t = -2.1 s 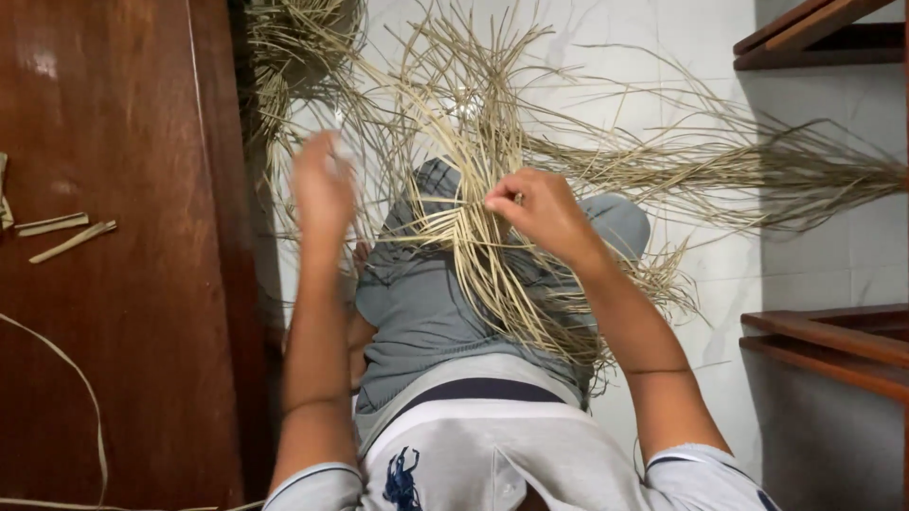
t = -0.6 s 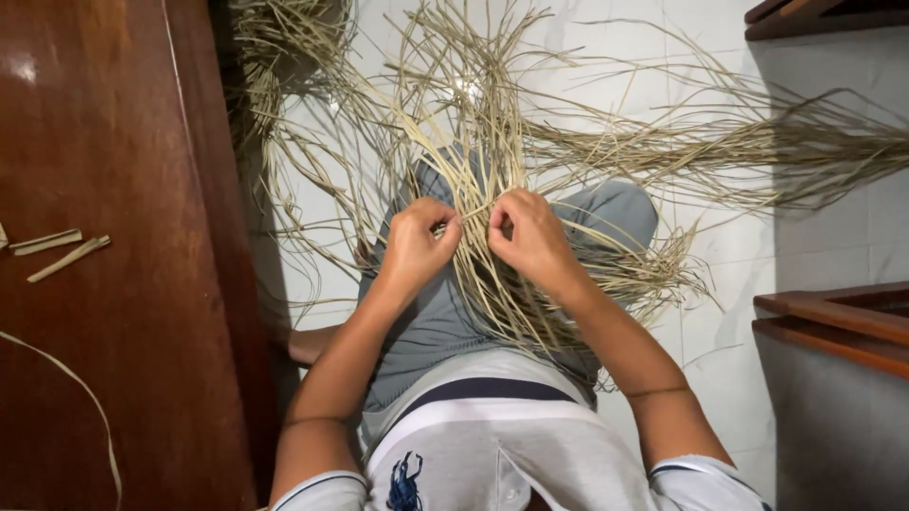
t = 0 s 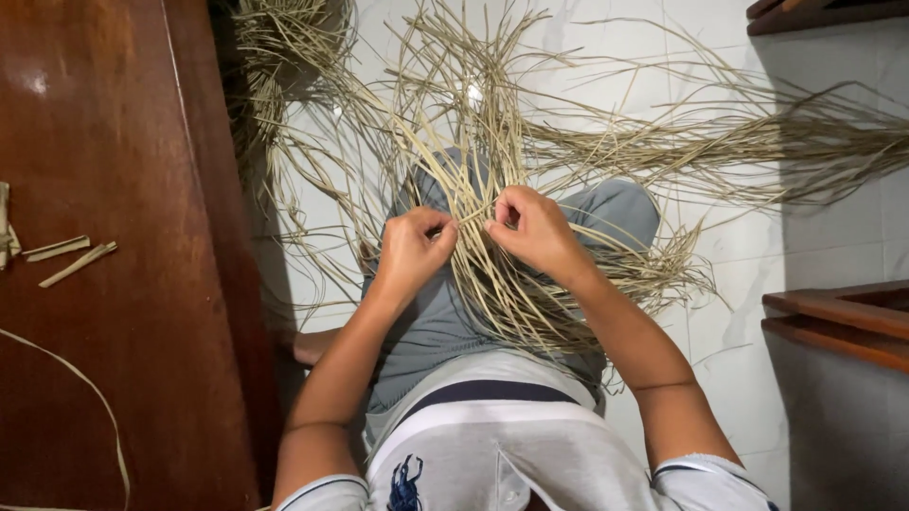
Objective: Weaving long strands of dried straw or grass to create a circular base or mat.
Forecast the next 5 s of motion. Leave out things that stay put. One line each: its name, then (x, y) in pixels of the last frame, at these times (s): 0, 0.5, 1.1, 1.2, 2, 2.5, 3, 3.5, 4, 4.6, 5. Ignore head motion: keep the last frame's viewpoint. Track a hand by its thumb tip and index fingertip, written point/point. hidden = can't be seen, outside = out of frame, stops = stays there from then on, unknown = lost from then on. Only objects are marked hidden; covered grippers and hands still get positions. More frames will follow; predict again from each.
left hand: (454, 227)/(454, 229) (458, 230)/(459, 229) (461, 231)/(464, 226) (461, 230)/(463, 225) (459, 233)/(461, 231) (465, 231)/(466, 223) (472, 234)/(469, 222) (467, 227)/(467, 229) (474, 238)/(470, 240) (471, 224)/(463, 234) (481, 236)/(459, 238)
right hand: (487, 231)/(504, 225) (518, 171)/(523, 191) (470, 233)/(484, 228) (471, 234)/(484, 231) (475, 227)/(479, 225) (476, 223)/(481, 211) (478, 194)/(473, 188) (473, 223)/(483, 220) (488, 227)/(491, 230) (493, 234)/(501, 242) (492, 259)/(486, 260)

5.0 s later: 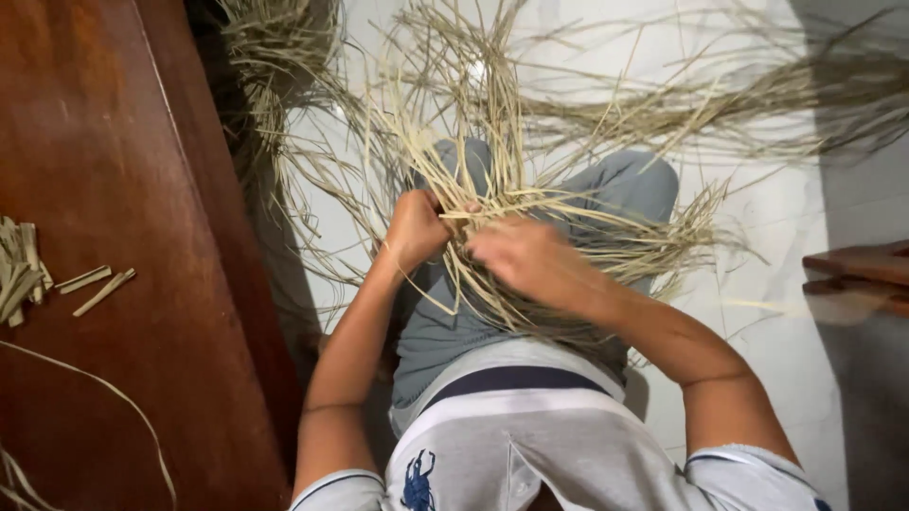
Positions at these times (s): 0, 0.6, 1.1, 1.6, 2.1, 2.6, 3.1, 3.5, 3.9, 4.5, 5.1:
partly woven straw mat: (469, 224) (472, 225) (467, 215) (469, 220) (459, 209) (459, 208) (457, 217) stops
long straw strand: hidden hidden hidden hidden hidden hidden (603, 30) (547, 124) (449, 90) (428, 86) (525, 99)
left hand: (474, 222)/(453, 226) (390, 100)/(393, 116) (451, 196)/(435, 198) (454, 219)/(437, 220) (441, 224)/(421, 225) (440, 224)/(421, 226) (392, 170)/(377, 153) (420, 148)/(414, 143) (322, 312)/(365, 317) outside (486, 118)/(511, 126)
right hand: (487, 246)/(481, 247) (483, 282)/(514, 278) (484, 287)/(497, 271) (715, 216)/(725, 168) (536, 106)/(532, 100) (543, 105)/(545, 110) (524, 49)/(522, 40) (418, 135)/(419, 129) outside (743, 14)/outside (570, 68)/(577, 58)

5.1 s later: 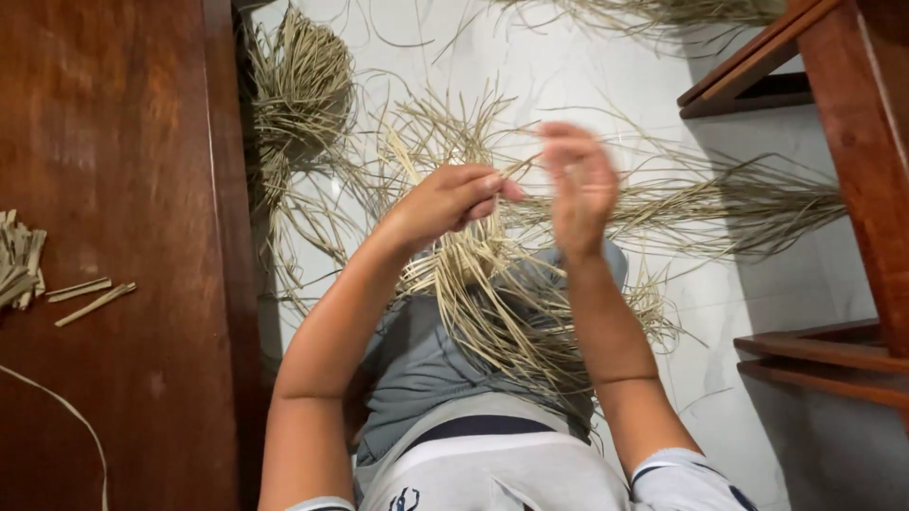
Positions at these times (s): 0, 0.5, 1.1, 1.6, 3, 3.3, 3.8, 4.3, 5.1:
partly woven straw mat: (466, 255) (466, 255) (465, 255) (466, 255) (472, 268) stops
long straw strand: (523, 165) (419, 243) (468, 229) (464, 236) hidden hidden hidden hidden hidden
left hand: (491, 176)/(509, 186) (301, 247)/(290, 230) (451, 238)/(451, 237) (446, 248)/(446, 247) (452, 258)/(455, 257) stops
right hand: (558, 145)/(564, 138) (532, 208)/(535, 210) (490, 213)/(495, 218) (487, 236)/(493, 230) (471, 262)/(473, 253) (461, 251)/(467, 240) (464, 245)/(462, 247) (463, 255)/(472, 255) (471, 258)/(476, 261)

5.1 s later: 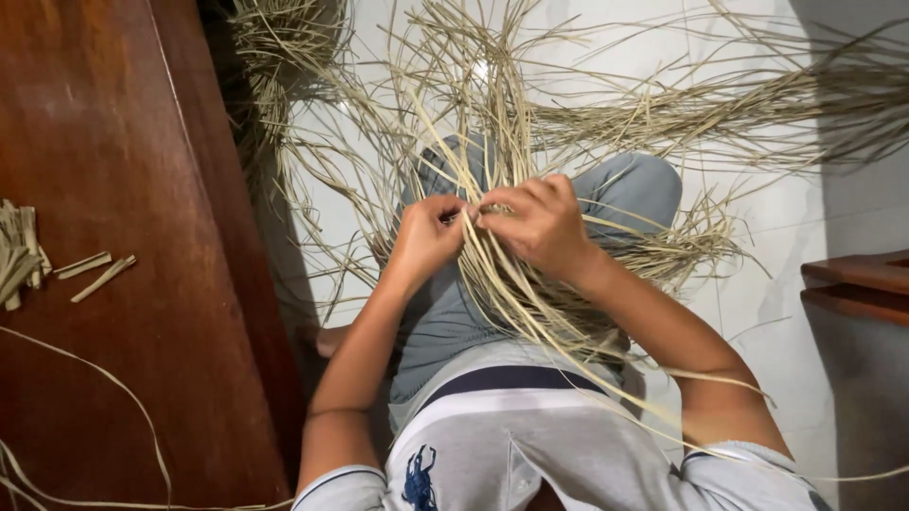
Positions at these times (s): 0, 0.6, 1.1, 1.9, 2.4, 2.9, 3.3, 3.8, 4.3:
partly woven straw mat: (483, 236) (489, 236) (485, 231) (477, 221) (471, 220) (473, 221) (466, 225) stops
left hand: (466, 217)/(471, 212) (471, 225)/(473, 219) (467, 221)/(472, 217) (472, 197)/(466, 201) (362, 86)/(369, 101) (457, 196)/(442, 208) (451, 205)/(431, 210) (447, 204)/(426, 216) (444, 209)/(424, 195)
right hand: (482, 215)/(488, 216) (496, 218)/(504, 214) (483, 233)/(489, 228) (447, 251)/(496, 258) (458, 258)/(490, 270) (495, 295)/(521, 289) (701, 235)/(709, 245) (531, 98)/(531, 98) (548, 94)/(549, 95)

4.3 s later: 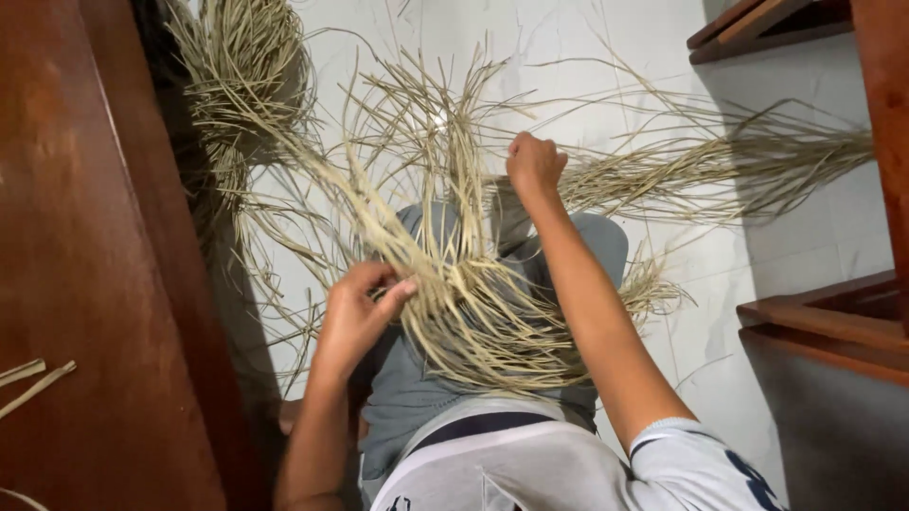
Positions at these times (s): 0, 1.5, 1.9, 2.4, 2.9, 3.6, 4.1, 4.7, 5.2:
partly woven straw mat: (438, 287) (443, 286) (443, 286) (443, 286) (443, 286) (446, 287) (439, 299) (441, 308) (446, 308)
long straw strand: (582, 150) (448, 355) (556, 232) (530, 271) (413, 334) (431, 269) hidden hidden hidden
left hand: (417, 288)/(396, 274) outside (452, 278)/(470, 252) (279, 292)/(290, 284) (248, 304)/(248, 289) (418, 288)/(410, 285) (412, 301)/(414, 300) (416, 302)/(418, 303) (423, 305)/(425, 293)
right hand: (510, 155)/(511, 156) (673, 125)/(667, 119) (642, 193)/(628, 188) outside (491, 317)/(499, 332) (447, 267)/(451, 259) (448, 312)/(439, 301) (426, 305)/(424, 305) (426, 293)/(431, 286)

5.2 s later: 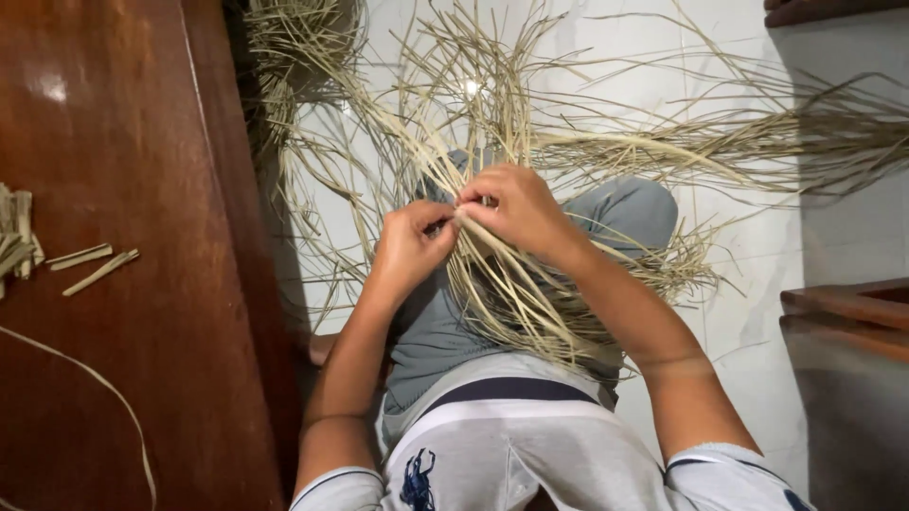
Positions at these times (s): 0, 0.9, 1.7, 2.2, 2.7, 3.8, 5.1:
long straw strand: hidden hidden hidden hidden hidden (611, 232) (323, 203)
left hand: (456, 226)/(459, 217) (462, 227)/(459, 225) (360, 103)/(364, 98) (460, 219)/(441, 224) (457, 223)/(432, 220) (459, 197)/(466, 187) unknown
right hand: (461, 211)/(467, 206) (463, 265)/(477, 277) (470, 280)/(491, 289) (541, 330)/(546, 317) (566, 129)/(568, 122) (463, 186)/(462, 176) (731, 91)/(722, 84)

